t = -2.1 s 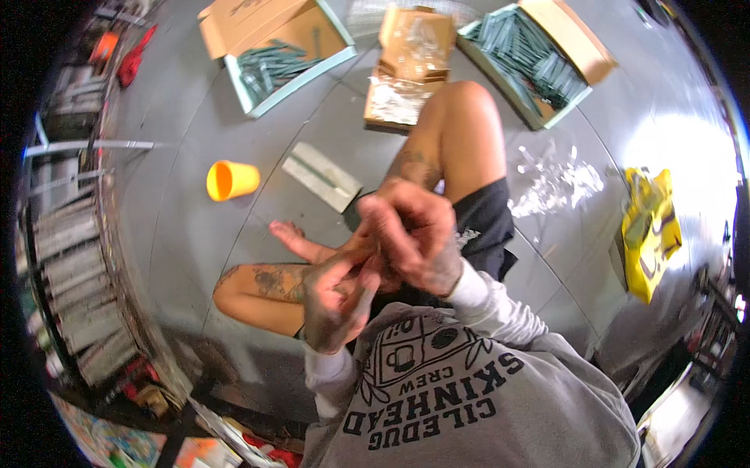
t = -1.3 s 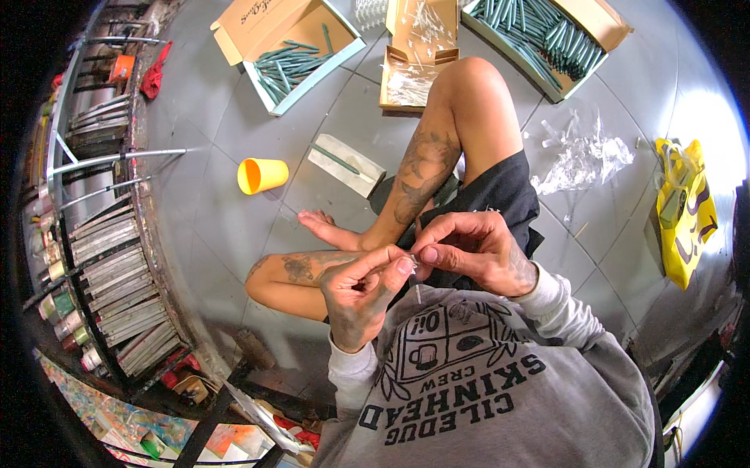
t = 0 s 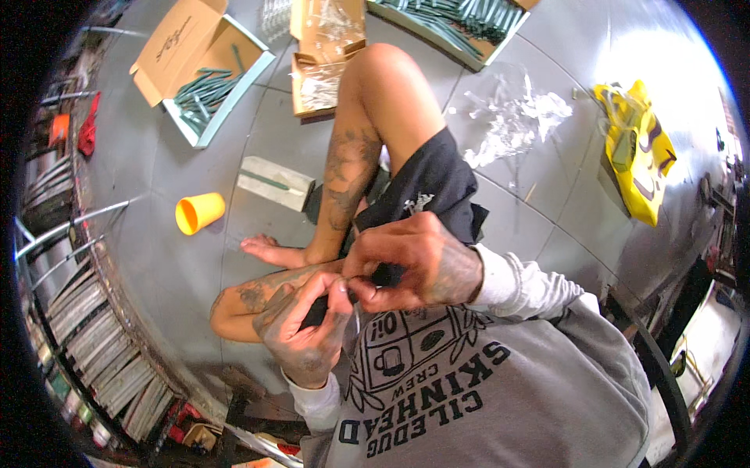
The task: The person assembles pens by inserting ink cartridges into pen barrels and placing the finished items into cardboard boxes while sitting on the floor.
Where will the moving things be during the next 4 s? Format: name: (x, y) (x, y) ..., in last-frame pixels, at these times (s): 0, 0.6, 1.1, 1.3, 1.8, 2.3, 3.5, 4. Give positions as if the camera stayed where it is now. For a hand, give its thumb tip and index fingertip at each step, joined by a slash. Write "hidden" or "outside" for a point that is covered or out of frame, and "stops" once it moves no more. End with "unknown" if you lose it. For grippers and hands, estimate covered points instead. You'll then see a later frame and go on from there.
clear plastic transfer strip: (353, 304) (361, 293) (366, 293) (364, 291) (369, 290) (358, 300) (405, 295) (389, 267)
small wooden stick: (531, 191) (531, 191) (531, 191) (531, 191) (531, 191) (531, 191) (532, 194) (448, 213)
left hand: (341, 286)/(331, 280) (356, 290)/(342, 281) (350, 275)/(345, 278) (349, 275)/(345, 276) (359, 281)/(348, 275) (342, 282)/(337, 280) (398, 270)/(406, 257) (359, 253)/(361, 238)
right hand: (361, 287)/(359, 279) (370, 280)/(369, 276) (378, 276)/(369, 271) (376, 273)/(370, 269) (380, 270)/(375, 265) (365, 275)/(357, 277) (530, 191)/(534, 198) (465, 210)/(465, 201)

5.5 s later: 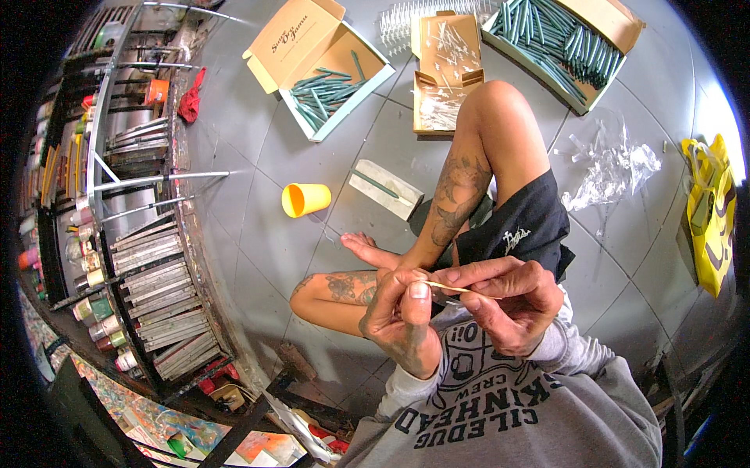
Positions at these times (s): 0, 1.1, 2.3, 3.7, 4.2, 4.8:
small wooden stick: (455, 289) (451, 291) (450, 287) (451, 264) (413, 269) hidden
left hand: (409, 283)/(420, 287) (417, 288)/(421, 282) (420, 288)/(424, 283) (429, 281)/(419, 267) (427, 290)/(416, 276) (428, 293)/(414, 281)
right hand: (466, 300)/(477, 288) (470, 295)/(482, 284) (468, 291)/(481, 279) (476, 242)/(483, 210) (449, 274)/(443, 264) (442, 277)/(451, 279)

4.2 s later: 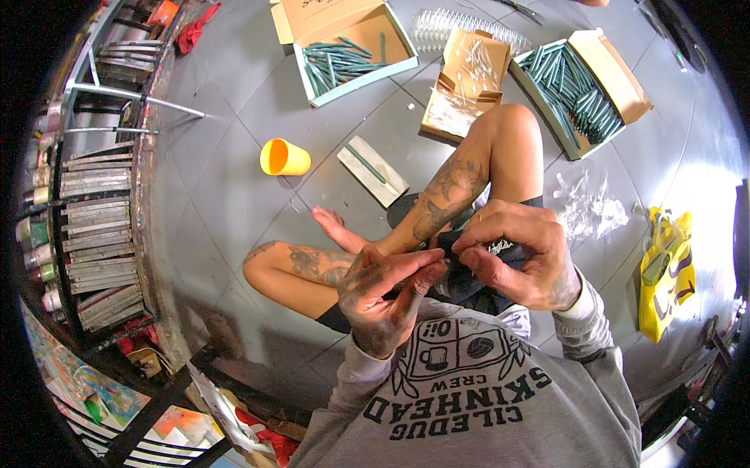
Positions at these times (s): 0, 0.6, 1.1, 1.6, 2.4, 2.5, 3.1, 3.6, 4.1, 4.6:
clear plastic transfer strip: (448, 264) (450, 266) (445, 267) (438, 268) (412, 291) (398, 286) (382, 242) (314, 280) (341, 268) (326, 242)
small wooden stick: (478, 234) hidden hidden (470, 280) (453, 270) (449, 271) hidden hidden hidden hidden
left hand: (440, 271)/(432, 254) (438, 274)/(430, 258) (440, 267)/(422, 242) (419, 275)/(427, 254) (394, 265)/(407, 253) (394, 264)/(400, 250) (368, 230)/(355, 217) (306, 241)/(298, 217) (333, 231)/(322, 215) (315, 226)/(311, 210)
right hand: (475, 255)/(469, 245) (467, 258)/(470, 263) (455, 255)/(446, 260) (446, 252)/(437, 259) (430, 245)/(431, 252) (430, 241)/(434, 250) (465, 232)/(460, 221) (388, 165)/(379, 140) (371, 232)/(363, 199) (372, 254)/(368, 242)

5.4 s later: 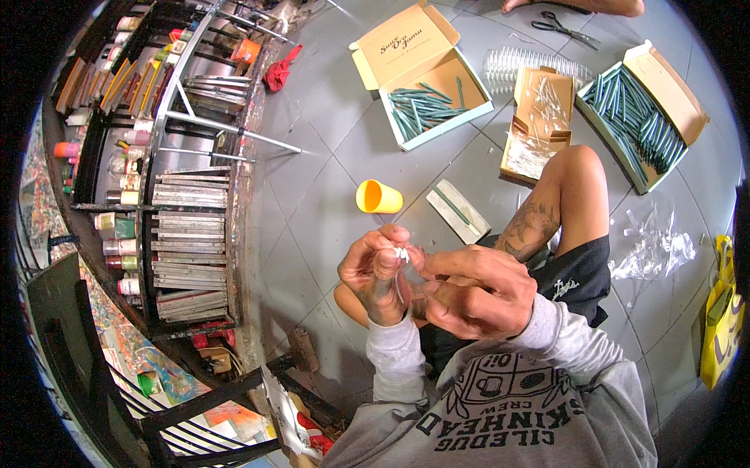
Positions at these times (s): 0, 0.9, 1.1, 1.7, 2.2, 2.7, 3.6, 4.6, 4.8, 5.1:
clear plastic transfer strip: (403, 269) (402, 245) (401, 248) (442, 250) (472, 215) (448, 195) (449, 199) (452, 202) stops
left hand: (389, 255)/(386, 240) (391, 251)/(380, 239) (389, 258)/(380, 246) (369, 240)/(355, 226) (428, 197)/(427, 197) (432, 191)/(439, 192) (443, 195)/(443, 193) stops
right hand: (430, 303)/(446, 295) (415, 278)/(416, 259) (413, 269)/(409, 258) (448, 238)/(451, 233) (468, 202)/(473, 205) (454, 198)/(456, 201) (453, 200)/(455, 204) stops

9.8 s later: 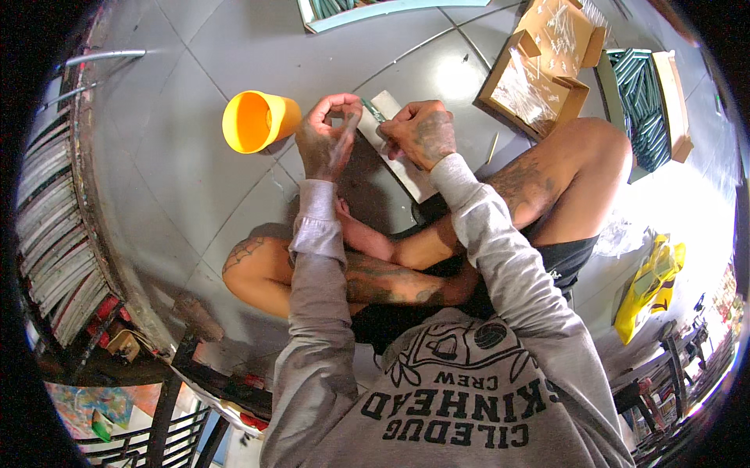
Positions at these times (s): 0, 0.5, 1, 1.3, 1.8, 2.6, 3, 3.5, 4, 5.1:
clear plastic transfer strip: (380, 119) (387, 123) (388, 124) (386, 124) (389, 126) (393, 131) (393, 130) (396, 133) (399, 136) (392, 129)
green pen barrel: (383, 124) (397, 134) (396, 133) (395, 133) (398, 136) stops
left hand: (363, 103)/(355, 101) (381, 106)/(367, 102) (381, 105)/(370, 100) (381, 105)/(368, 99) (386, 111)/(368, 102) (387, 113)/(371, 104) (388, 112)/(372, 103) (388, 115)/(373, 101) (389, 113)/(376, 106) (391, 126)/(376, 106)
right hand: (384, 131)/(395, 136) (390, 128)/(397, 131) (391, 127)/(400, 130) (390, 126)/(398, 130) (393, 128)/(403, 130) (398, 131)/(407, 140) (397, 133)/(410, 144) (402, 135)/(413, 144) stops

